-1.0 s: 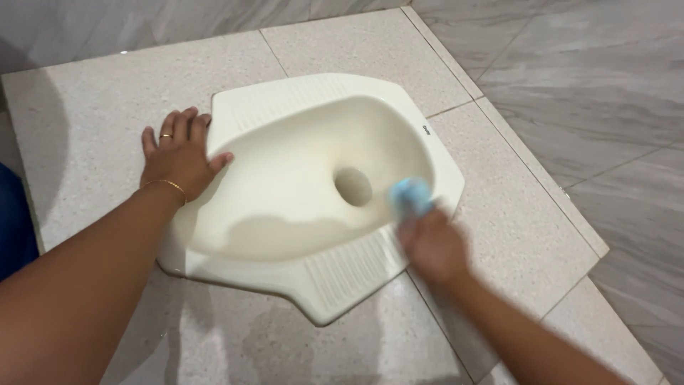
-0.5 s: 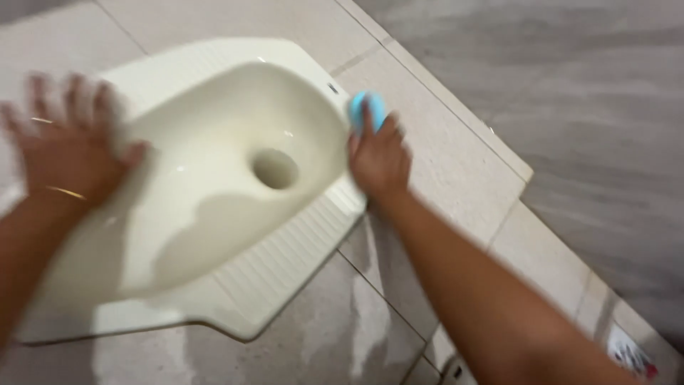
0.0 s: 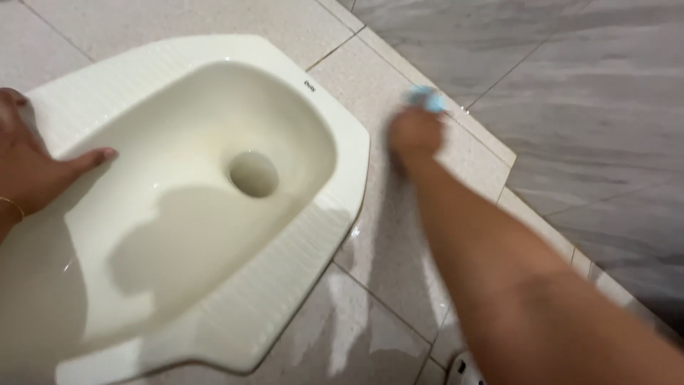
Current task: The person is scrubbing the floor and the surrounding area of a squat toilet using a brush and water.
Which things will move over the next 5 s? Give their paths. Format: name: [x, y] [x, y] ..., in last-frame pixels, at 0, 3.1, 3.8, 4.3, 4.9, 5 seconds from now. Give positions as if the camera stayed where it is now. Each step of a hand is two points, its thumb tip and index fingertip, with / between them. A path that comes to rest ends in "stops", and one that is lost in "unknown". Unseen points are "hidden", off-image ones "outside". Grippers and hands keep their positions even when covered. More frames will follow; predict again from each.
light blue scrub brush: [425, 102] [410, 284] [387, 377] [420, 303] outside outside
right hand: [405, 114]/[413, 121] [385, 314]/[406, 280] outside/[389, 357] [407, 321]/[419, 297] outside outside

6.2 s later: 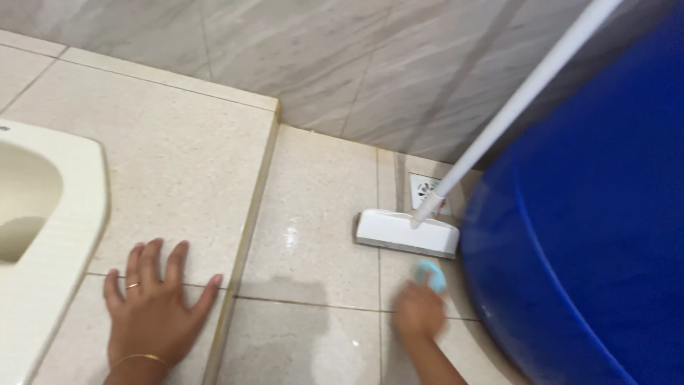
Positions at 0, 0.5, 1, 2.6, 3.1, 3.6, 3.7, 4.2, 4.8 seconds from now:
light blue scrub brush: [429, 278] [416, 277] [289, 216] [341, 145] [344, 142] [286, 179] [294, 143] [294, 141] [303, 140]
left hand: [217, 281]/[184, 245] [219, 282]/[185, 246] [231, 262]/[197, 223] unknown
right hand: [411, 294]/[404, 298] [392, 282]/[402, 276] [281, 237]/[285, 210] [327, 156]/[334, 139] [332, 155]/[342, 139] [279, 191]/[282, 165] [281, 156]/[288, 139] [283, 156]/[286, 134] [298, 153]/[303, 144]

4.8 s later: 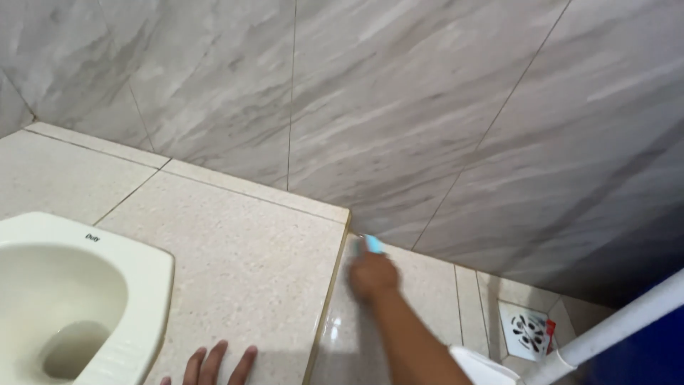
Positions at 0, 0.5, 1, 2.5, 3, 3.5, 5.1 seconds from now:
light blue scrub brush: [370, 247] [418, 257] [412, 262] outside outside outside hidden
right hand: [363, 261]/[368, 250] [405, 271]/[413, 258] [390, 283]/[401, 277] outside outside outside unknown

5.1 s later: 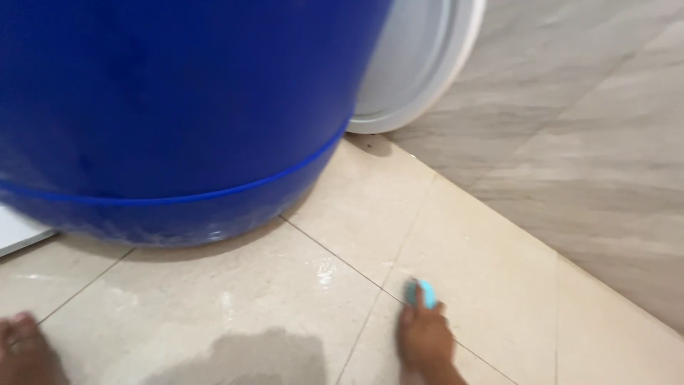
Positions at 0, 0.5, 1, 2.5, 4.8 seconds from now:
light blue scrub brush: [421, 295] [435, 365] [395, 301] [506, 269] [431, 169]
right hand: [408, 306]/[416, 285] [493, 340]/[503, 317] [388, 322]/[392, 303] [492, 279]/[489, 286] [424, 174]/[428, 163]

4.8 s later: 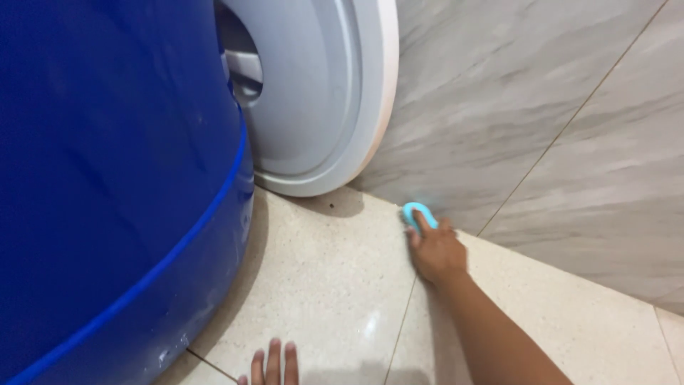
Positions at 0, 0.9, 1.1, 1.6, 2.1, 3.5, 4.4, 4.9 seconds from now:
light blue scrub brush: [419, 218] [390, 252] [459, 334] outside outside outside outside outside
left hand: [297, 376]/[289, 344] [306, 304]/[291, 271] [312, 304]/[293, 273] [309, 310]/[285, 276] outside outside outside outside
right hand: [410, 228]/[414, 211] [385, 272]/[387, 243] [459, 362]/[458, 319] outside outside outside outside outside

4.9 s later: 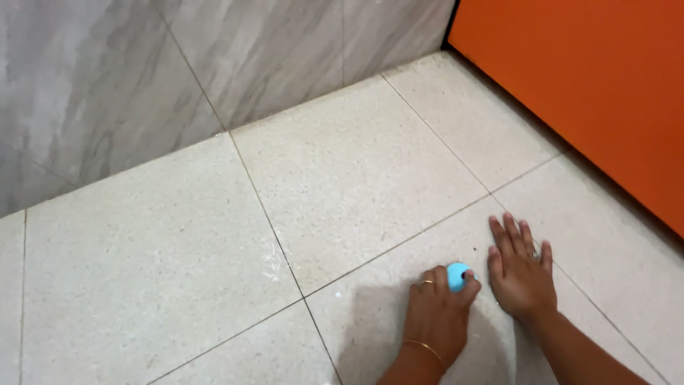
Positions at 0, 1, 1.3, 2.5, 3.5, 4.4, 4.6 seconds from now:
light blue scrub brush: [457, 278] [315, 168] [417, 161] [363, 82] [343, 96] [223, 242] [294, 256]
left hand: [463, 302]/[469, 277] [332, 184]/[330, 172] [434, 170]/[411, 156] [375, 89]/[367, 75] [350, 111]/[350, 99] [236, 250]/[225, 233] [302, 273]/[297, 247]
right hand: [494, 249]/[494, 218] [485, 238]/[499, 207] [487, 194]/[499, 173] [484, 176]/[503, 154] [469, 155]/[485, 134] [447, 212]/[458, 183] [320, 286]/[288, 226]

